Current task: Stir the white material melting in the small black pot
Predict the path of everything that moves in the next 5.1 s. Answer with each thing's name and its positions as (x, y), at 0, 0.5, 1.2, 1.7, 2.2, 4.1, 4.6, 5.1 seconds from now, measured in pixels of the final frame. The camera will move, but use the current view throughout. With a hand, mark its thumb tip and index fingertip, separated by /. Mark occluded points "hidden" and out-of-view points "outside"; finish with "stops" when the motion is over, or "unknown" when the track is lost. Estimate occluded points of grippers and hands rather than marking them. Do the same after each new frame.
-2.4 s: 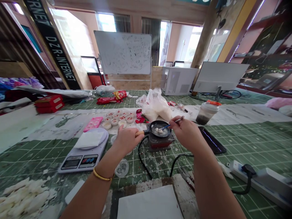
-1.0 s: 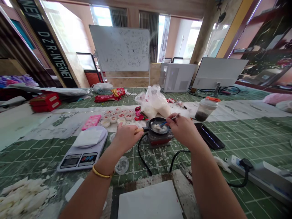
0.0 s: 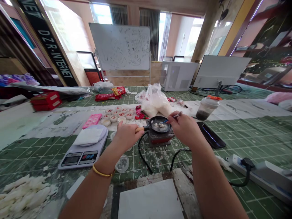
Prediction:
thin blue stirring tool: (171, 119) (170, 121) (175, 117) (178, 116) (177, 122) (155, 137) (155, 137) (157, 135)
left hand: (143, 130)/(138, 136) (143, 130)/(138, 135) (142, 129)/(138, 136) (142, 129)/(138, 135) (143, 128)/(140, 125) (160, 133)/(160, 128) stops
right hand: (170, 117)/(168, 120) (170, 118)/(168, 122) (172, 117)/(171, 119) (175, 115)/(173, 120) (177, 123)/(174, 124) unknown

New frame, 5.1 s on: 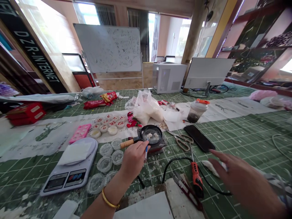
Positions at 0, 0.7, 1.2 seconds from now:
thin blue stirring tool: (146, 151) (157, 129) (158, 126)
left hand: (149, 147)/(150, 142) (137, 142)/(138, 137) (130, 144)/(131, 141)
right hand: (209, 159)/(207, 151) (158, 126)/(158, 131) (158, 122)/(157, 125)

